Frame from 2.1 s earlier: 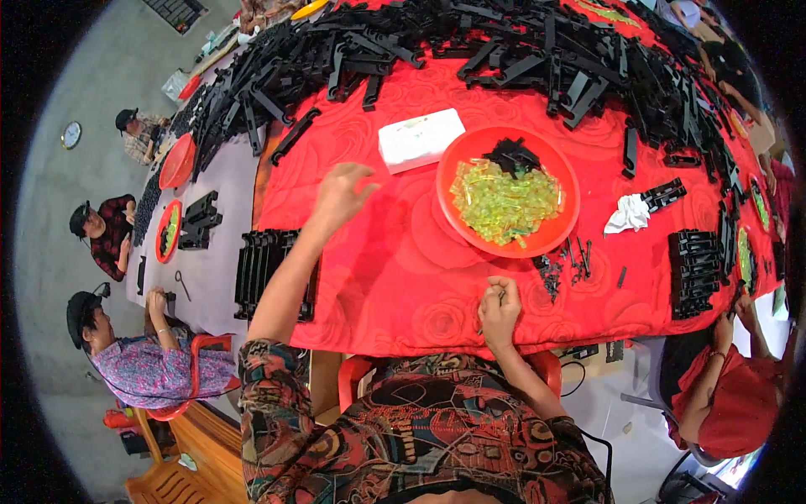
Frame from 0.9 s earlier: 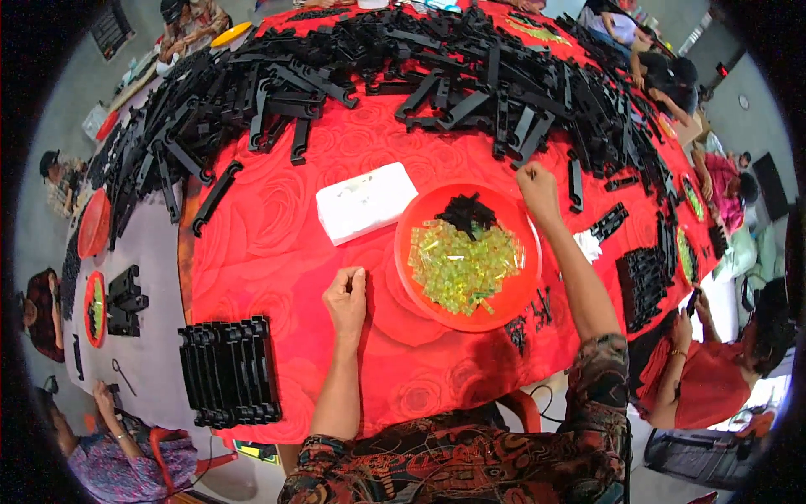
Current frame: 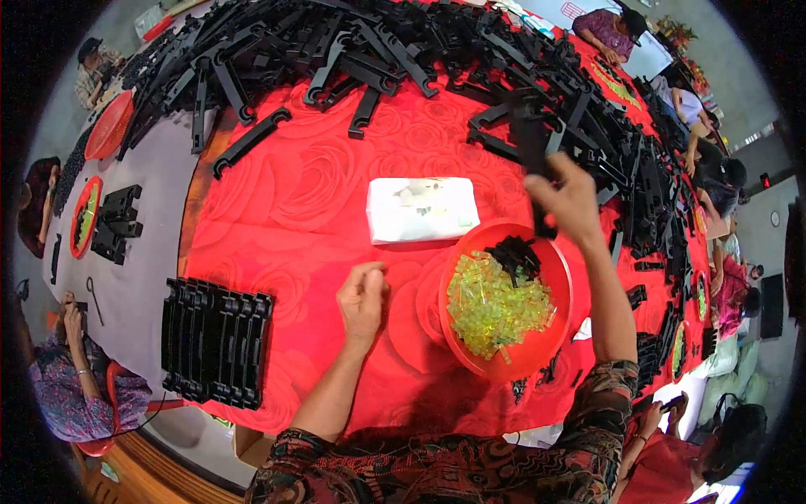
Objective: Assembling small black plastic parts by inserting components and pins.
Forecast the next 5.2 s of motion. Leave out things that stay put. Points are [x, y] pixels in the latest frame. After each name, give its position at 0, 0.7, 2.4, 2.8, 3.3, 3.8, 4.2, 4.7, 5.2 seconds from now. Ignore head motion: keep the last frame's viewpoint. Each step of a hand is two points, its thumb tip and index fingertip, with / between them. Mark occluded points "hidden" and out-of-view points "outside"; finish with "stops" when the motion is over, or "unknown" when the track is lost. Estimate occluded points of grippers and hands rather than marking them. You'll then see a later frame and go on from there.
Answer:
long black plastic part: [534, 161] [389, 347] stops
pair of black plastic parts: hidden hidden [453, 332] [423, 353] stops
bunch of black plastic parts: hidden hidden hidden hidden hidden [537, 154] [534, 178] [510, 169] [512, 176]
left hand: [376, 272]/[381, 268] [341, 255]/[359, 252] [354, 242]/[364, 237] [348, 248]/[358, 242] [342, 252]/[352, 246] [339, 257]/[351, 251] [342, 254]/[352, 248] [346, 251]/[357, 246] [351, 245]/[361, 239]
right hand: [529, 178]/[540, 165] [486, 180]/[496, 135] [460, 312]/[465, 296] [415, 273]/[425, 236] [532, 157]/[528, 136] [526, 166]/[533, 134] [532, 184]/[523, 161] [517, 175]/[483, 148] [519, 190]/[496, 157]

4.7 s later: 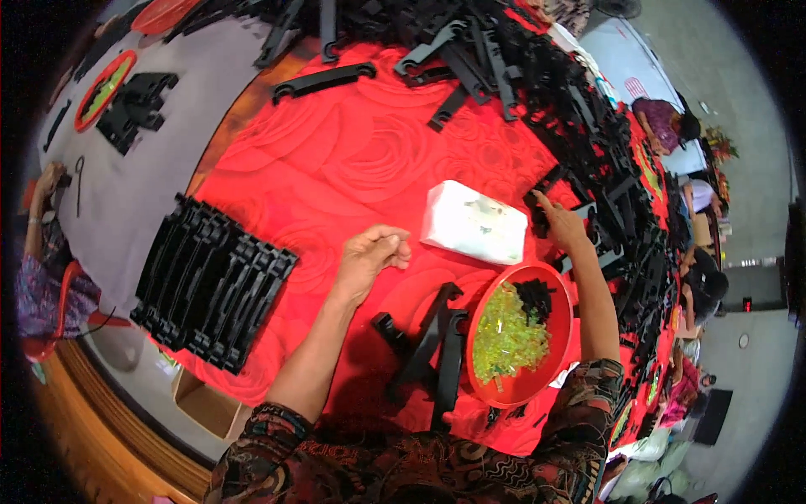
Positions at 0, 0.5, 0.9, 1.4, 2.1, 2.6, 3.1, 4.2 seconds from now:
bunch of black plastic parts: [549, 217] [554, 226] [507, 281] [398, 320] stops
bunch of black plastic parts: hidden hidden hidden hidden [585, 258] [604, 292] [513, 316] [443, 311]
left hand: [393, 236]/[403, 234] [400, 231]/[411, 229] [386, 225]/[414, 219] [393, 242]/[409, 228] [387, 247]/[396, 232] [399, 240]/[409, 229] [382, 229]/[402, 216] [355, 225]/[348, 226]
right hand: [554, 225]/[536, 189] [556, 240]/[551, 204] [488, 331]/[488, 307] [477, 319]/[477, 289] [574, 244]/[605, 273] [609, 271]/[604, 274] [518, 295]/[514, 285] [473, 228]/[482, 217]

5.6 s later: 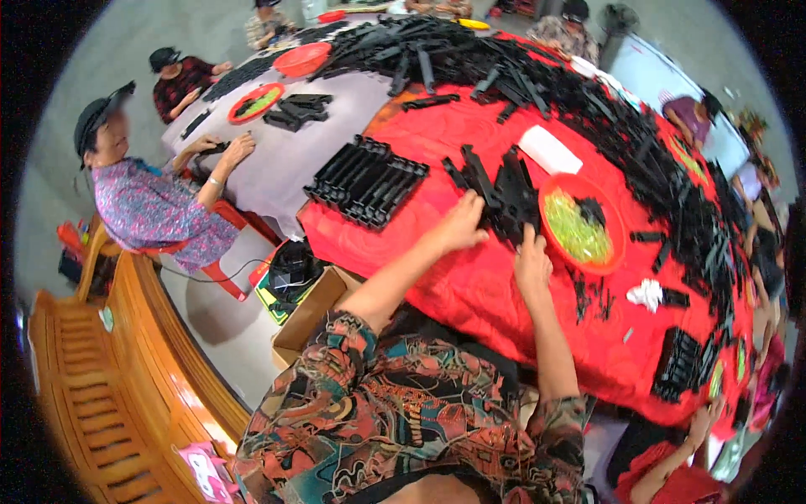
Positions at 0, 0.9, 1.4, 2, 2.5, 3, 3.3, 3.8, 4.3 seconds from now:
bunch of black plastic parts: [479, 183] [493, 174] stops
slotted black plastic part: hidden [534, 228] [551, 273] [502, 292] [498, 270] [515, 275] [503, 270] [500, 270] [511, 276]
left hand: [484, 237]/[479, 199] [484, 221]/[475, 181] [470, 246]/[467, 229] [462, 257]/[468, 254] [467, 262]/[469, 253] [477, 260]/[481, 251] [471, 263]/[475, 253] [467, 265]/[478, 244] [471, 270]/[478, 250]
right hand: [521, 249]/[530, 229] [529, 274]/[538, 249] [544, 301]/[564, 280] [538, 337]/[535, 307] [571, 319]/[574, 308] [580, 277]/[566, 271] [536, 279]/[526, 279] [532, 276]/[526, 279] [559, 224]/[561, 219]

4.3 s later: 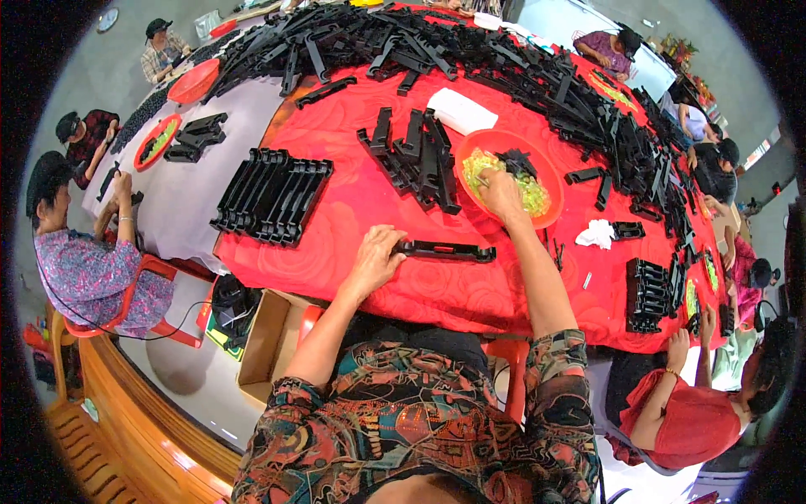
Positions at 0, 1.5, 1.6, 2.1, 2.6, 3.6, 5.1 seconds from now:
small yellow-green vial: hidden [468, 268] [469, 268] [463, 273] [466, 253] [447, 255] hidden
left hand: [400, 257]/[402, 234] outside outside [480, 407]/[482, 385] [414, 261]/[420, 239] [431, 268]/[437, 255] [436, 267]/[445, 255]
right hand: [484, 184]/[485, 178] [485, 264]/[489, 262] [482, 264]/[485, 263] [474, 270]/[479, 271] [478, 251]/[482, 255] [457, 250]/[463, 257] [480, 250]/[479, 243]

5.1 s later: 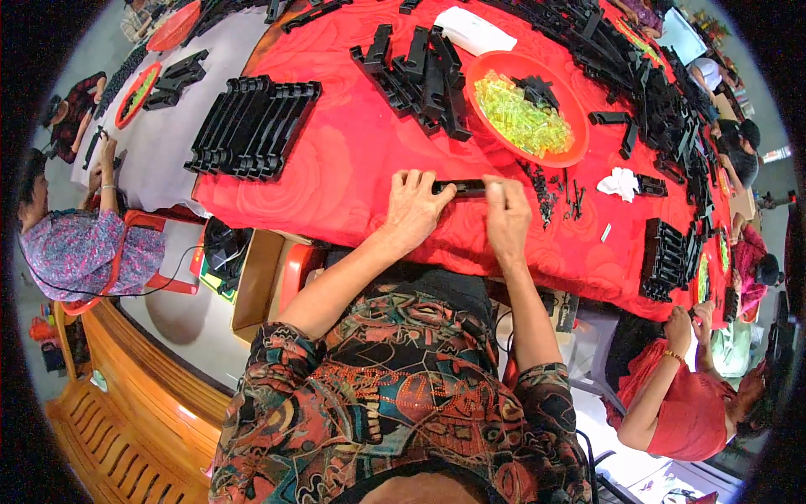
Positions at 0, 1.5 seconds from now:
left hand: [439, 200]/[451, 187] [445, 217]/[451, 203]
right hand: [492, 185]/[491, 176] [494, 179]/[472, 183]

